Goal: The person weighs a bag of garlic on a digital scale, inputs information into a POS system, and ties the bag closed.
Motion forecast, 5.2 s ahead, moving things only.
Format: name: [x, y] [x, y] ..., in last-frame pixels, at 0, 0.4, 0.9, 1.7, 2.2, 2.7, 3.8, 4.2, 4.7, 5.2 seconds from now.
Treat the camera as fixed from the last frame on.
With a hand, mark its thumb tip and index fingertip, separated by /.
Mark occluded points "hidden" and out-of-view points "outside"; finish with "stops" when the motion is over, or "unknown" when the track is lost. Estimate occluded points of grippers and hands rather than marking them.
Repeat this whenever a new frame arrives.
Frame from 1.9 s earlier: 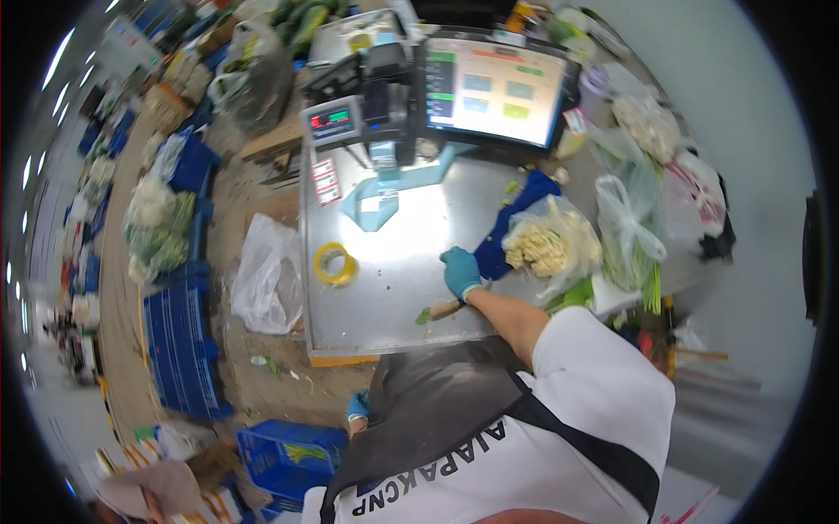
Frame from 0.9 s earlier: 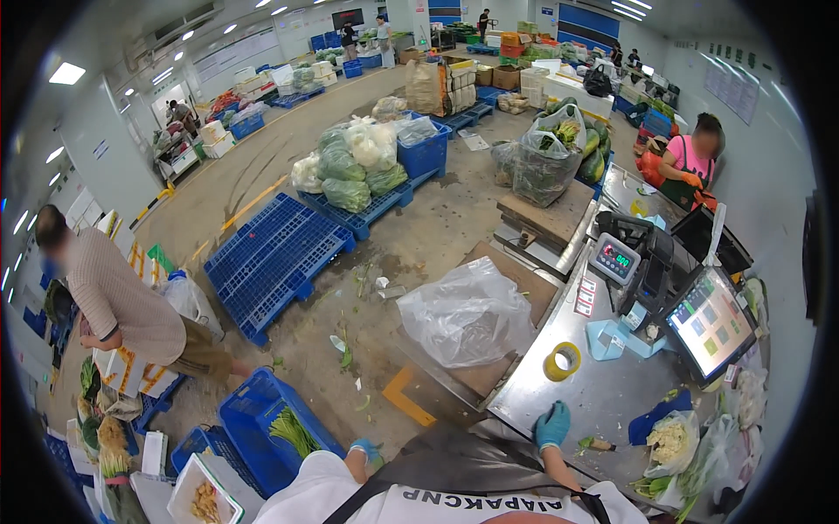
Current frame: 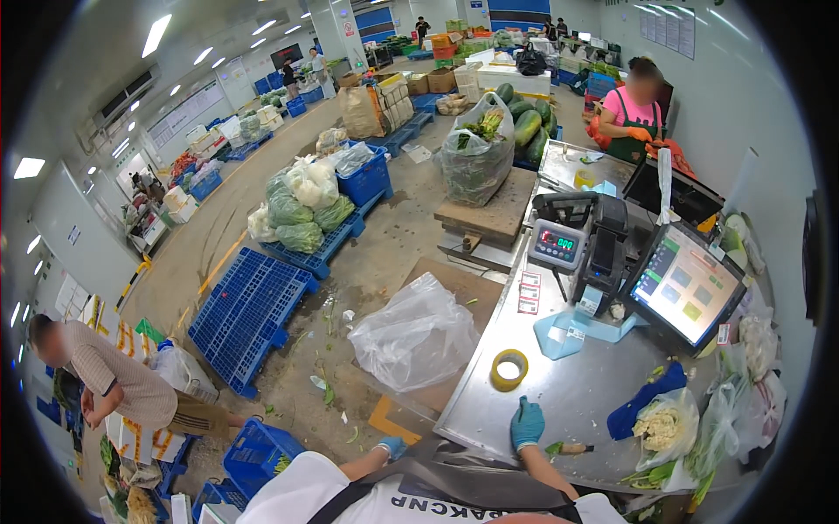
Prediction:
large clear plastic bag: [413, 335] [413, 335] [413, 335] [413, 335] [413, 335] [413, 335] [413, 335] [413, 335] [420, 334] [413, 358]
left hand: [405, 442]/[409, 445] [405, 437]/[404, 436] [404, 422]/[404, 427] [414, 424]/[412, 431] [424, 401]/[422, 416] [426, 406]/[420, 412] [422, 422]/[419, 427] [405, 417]/[397, 424] [411, 361]/[384, 336] [341, 351]/[347, 350]
right hand: [521, 409]/[523, 400] [517, 410]/[518, 398] [529, 400]/[527, 395] [591, 369]/[594, 366] [639, 325]/[650, 313] [617, 318]/[621, 320] [638, 281]/[631, 280] [528, 327]/[525, 318] [423, 349]/[428, 355] [456, 337]/[467, 350]

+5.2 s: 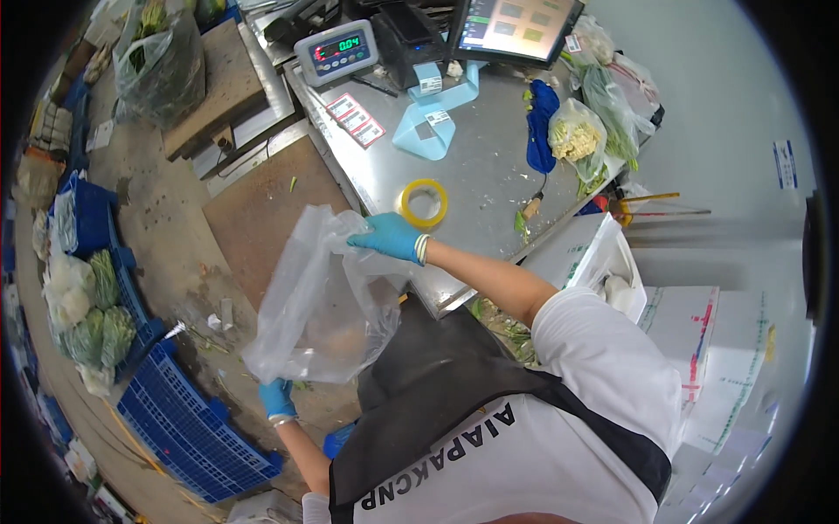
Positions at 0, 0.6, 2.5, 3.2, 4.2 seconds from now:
large clear plastic bag: [325, 299] [296, 282] [295, 294] [313, 280] [378, 337]
yellow tape roll: [422, 203] [412, 204] [530, 181] stops
left hand: [277, 376]/[276, 367] [258, 346]/[259, 343] [265, 334]/[267, 340] [292, 298]/[278, 283] [401, 425]/[379, 429]
right hand: [351, 242]/[367, 237] [412, 231]/[407, 206] [457, 35]/[461, 29] [448, 156]/[446, 125] [384, 189]/[341, 167]

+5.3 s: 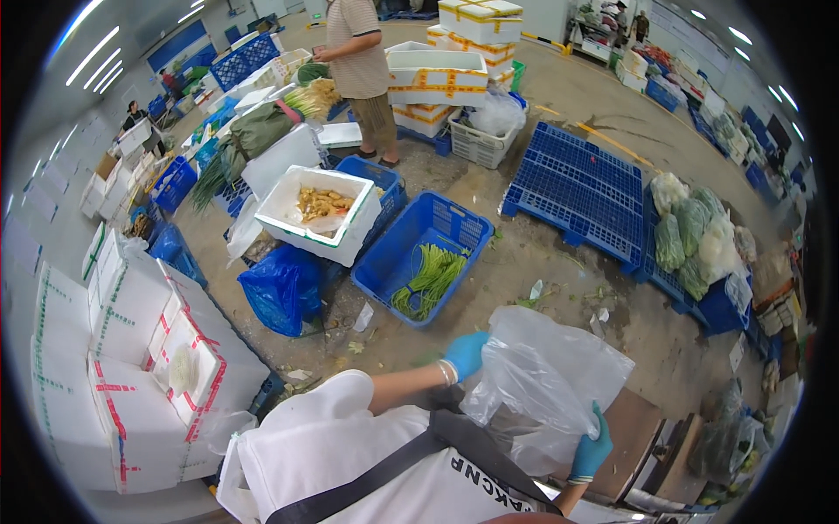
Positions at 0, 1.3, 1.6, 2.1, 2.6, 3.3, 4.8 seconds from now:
large clear plastic bag: [544, 386] [572, 456] [575, 499] outside outside [516, 473] [520, 484]
left hand: [488, 351]/[491, 342] [515, 398]/[522, 382] [541, 405]/[563, 398] [565, 464]/[583, 462] [558, 474]/[574, 473] [576, 444]/[581, 434] [546, 471]/[553, 458]
right hand: [590, 430]/[596, 407] outside/[608, 513] outside outside outside unknown

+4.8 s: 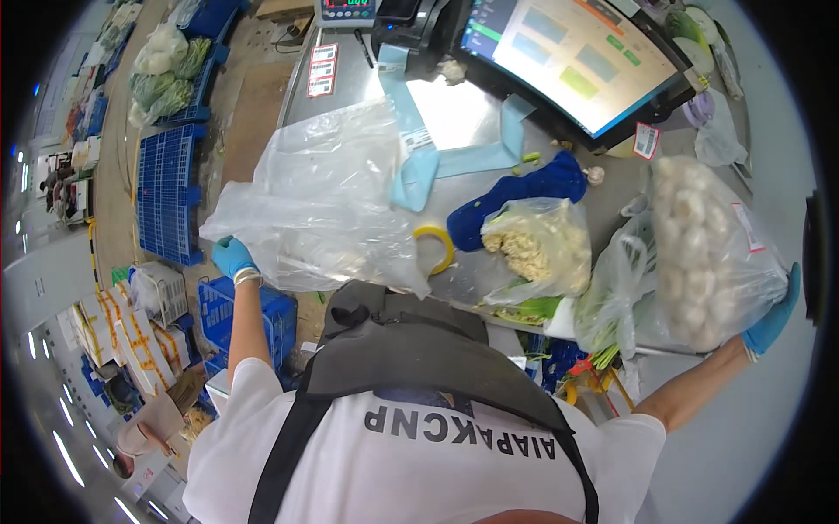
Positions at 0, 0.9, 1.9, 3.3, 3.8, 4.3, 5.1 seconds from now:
large clear plastic bag: [321, 203] [269, 201] [293, 210] [246, 232] stops
labelled bag of garlic: [708, 255] [331, 231] [370, 216] [330, 233] [330, 233] [330, 233] [335, 196]
small translucent plastic bag: hidden hidden [479, 265] [404, 333] [280, 278] [194, 276] [224, 197]
left hand: [233, 244]/[228, 238] [300, 243]/[295, 237] [331, 256]/[333, 247] [382, 331]/[374, 318] [212, 239]/[201, 224] [181, 288]/[163, 243] [337, 205]/[349, 201]
right hand: [781, 273]/[788, 256] [338, 249]/[354, 231] [464, 245]/[464, 242] [402, 361]/[413, 358] [387, 329]/[383, 312] [224, 289]/[224, 271] [347, 221]/[354, 214]

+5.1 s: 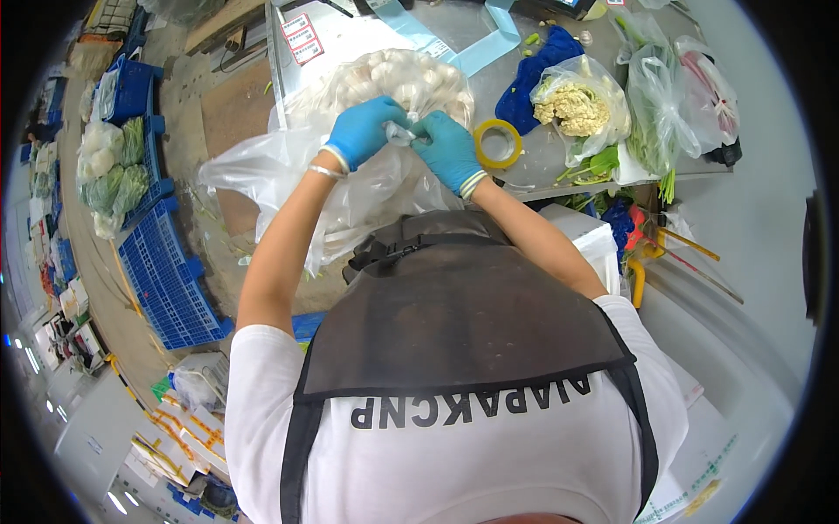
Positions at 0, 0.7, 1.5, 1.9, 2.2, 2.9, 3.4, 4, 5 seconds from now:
labelled bag of garlic: [397, 111] [399, 102] [405, 104] [390, 102] [397, 108] [395, 106] [385, 110] [394, 111] [553, 144]
small translucent plastic bag: [262, 170] [262, 170] [262, 170] [262, 170] [262, 170] [262, 170] [262, 170] [262, 170] [375, 47]
left hand: [393, 131]/[404, 122] [385, 141]/[385, 133] [382, 148]/[380, 143] [391, 147]/[397, 138] [347, 103]/[356, 83] [380, 144]/[386, 133] [366, 182]/[377, 177] [349, 164]/[340, 113] [331, 79]/[333, 60]
right hand: [412, 142]/[415, 132] [402, 141]/[402, 134] [406, 137]/[409, 141] [406, 144]/[414, 140] [407, 146]/[410, 141] [411, 134]/[418, 139] [440, 116]/[441, 125] [394, 115]/[390, 105] [712, 64]/[682, 46]

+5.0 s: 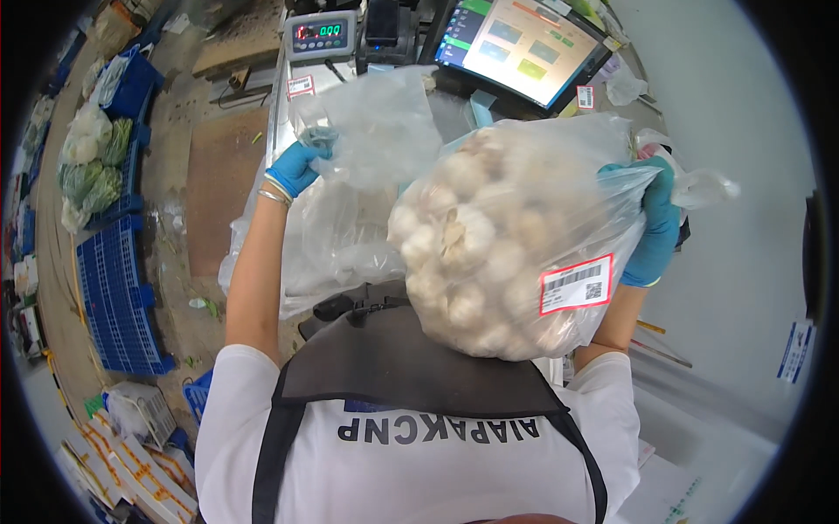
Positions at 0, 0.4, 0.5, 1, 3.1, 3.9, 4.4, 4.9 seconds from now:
labelled bag of garlic: [511, 242] [414, 197] [420, 172] [449, 186] [415, 187] stops
small translucent plastic bag: [370, 128] [329, 149] [275, 145] [406, 70] [345, 141] stops
left hand: [325, 149]/[330, 131] [287, 162]/[283, 157] [222, 149]/[222, 152] [341, 106]/[352, 100] [374, 239]/[377, 213] [379, 240]/[378, 212] stops
right hand: [655, 175]/[633, 160] [472, 160]/[465, 157] [456, 151]/[444, 144] [552, 112]/[537, 114] [445, 58]/[466, 31] [446, 85]/[458, 76] [454, 56]/[469, 43] [442, 72]/[455, 59]

